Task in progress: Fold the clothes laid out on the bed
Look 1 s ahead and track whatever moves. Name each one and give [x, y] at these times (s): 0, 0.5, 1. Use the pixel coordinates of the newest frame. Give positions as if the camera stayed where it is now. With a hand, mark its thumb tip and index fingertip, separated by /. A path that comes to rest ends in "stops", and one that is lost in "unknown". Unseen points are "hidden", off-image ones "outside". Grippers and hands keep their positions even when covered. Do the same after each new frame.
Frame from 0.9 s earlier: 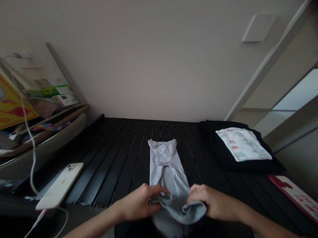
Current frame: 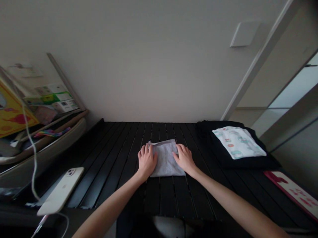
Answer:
light gray garment: [165, 159] [170, 158] [230, 134]
left hand: [156, 152]/[153, 146] [161, 157]/[159, 155] [210, 145]/[200, 128]
right hand: [174, 152]/[174, 146] [179, 153]/[178, 153] [250, 125]/[258, 117]

